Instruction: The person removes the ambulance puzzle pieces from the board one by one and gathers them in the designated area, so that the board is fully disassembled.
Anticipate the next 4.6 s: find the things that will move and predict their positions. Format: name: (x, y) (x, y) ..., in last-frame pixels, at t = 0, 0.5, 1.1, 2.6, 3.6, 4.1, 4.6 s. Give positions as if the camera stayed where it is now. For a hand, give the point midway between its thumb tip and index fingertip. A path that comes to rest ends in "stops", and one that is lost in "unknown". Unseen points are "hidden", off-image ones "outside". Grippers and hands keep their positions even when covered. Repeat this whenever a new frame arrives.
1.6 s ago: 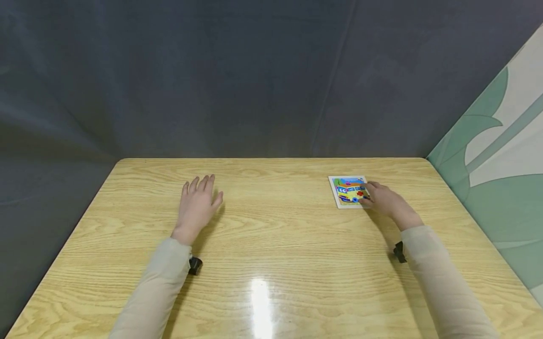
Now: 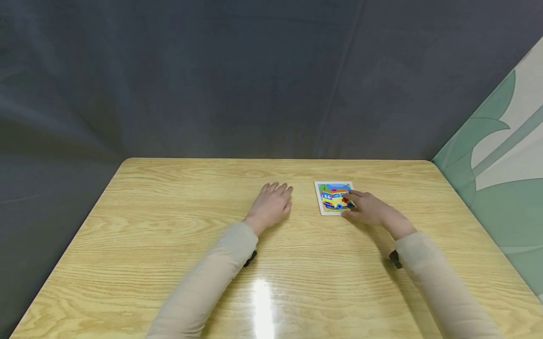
white-framed ambulance puzzle board: (336, 199) (329, 200) (322, 204) (292, 213) (278, 216) stops
green tree puzzle piece: (324, 188) (317, 189) (310, 194) (281, 202) (265, 204) stops
blue puzzle piece with red siren: (334, 188) (327, 189) (320, 194) (290, 202) (277, 205) (274, 205) hidden
blue and orange corner puzzle piece: (344, 187) (338, 189) (331, 193) (300, 201) (287, 204) hidden hidden
left hand: (298, 196) (319, 213) (315, 222) (285, 214) unknown
right hand: (347, 205) (342, 206) (337, 206) (309, 213) (293, 217) (279, 204) (270, 206)

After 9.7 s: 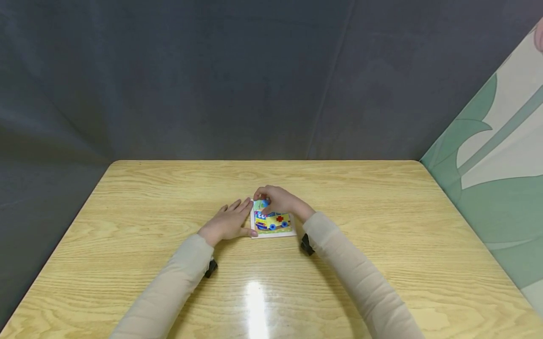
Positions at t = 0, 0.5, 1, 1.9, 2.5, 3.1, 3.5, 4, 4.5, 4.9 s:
green tree puzzle piece: (260, 205) (261, 205) (266, 198) (309, 185) (326, 191) (328, 195) stops
right hand: (264, 207) (266, 202) (274, 197) (318, 179) (335, 186) (339, 191) (339, 191) (334, 186) (302, 190) (283, 199)

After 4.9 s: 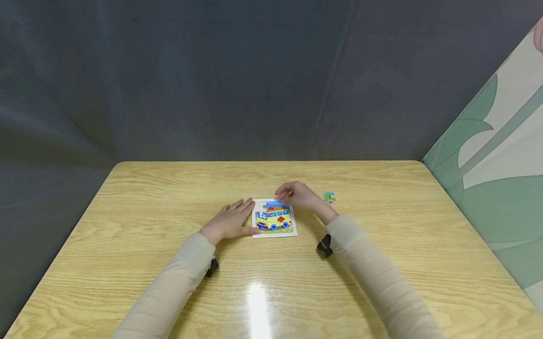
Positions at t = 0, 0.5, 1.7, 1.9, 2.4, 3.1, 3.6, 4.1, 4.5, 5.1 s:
blue puzzle piece with red siren: (271, 205) (271, 205) (271, 205) (271, 204) (272, 204) (272, 205) (273, 205) (276, 198) (290, 190) (318, 183)
right hand: (286, 199) (275, 207) (275, 207) (275, 207) (276, 206) (279, 202) (283, 204) (286, 195) (303, 188) (331, 183)

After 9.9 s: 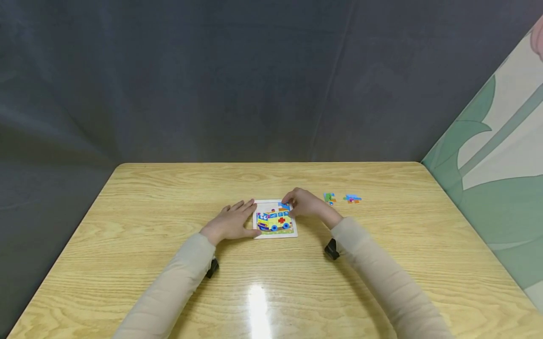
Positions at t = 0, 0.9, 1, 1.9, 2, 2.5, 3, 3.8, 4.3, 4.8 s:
blue and orange corner puzzle piece: (284, 206) (284, 206) (284, 206) (285, 206) (285, 206) (284, 206) (284, 205) (285, 202) (302, 195) (322, 189)

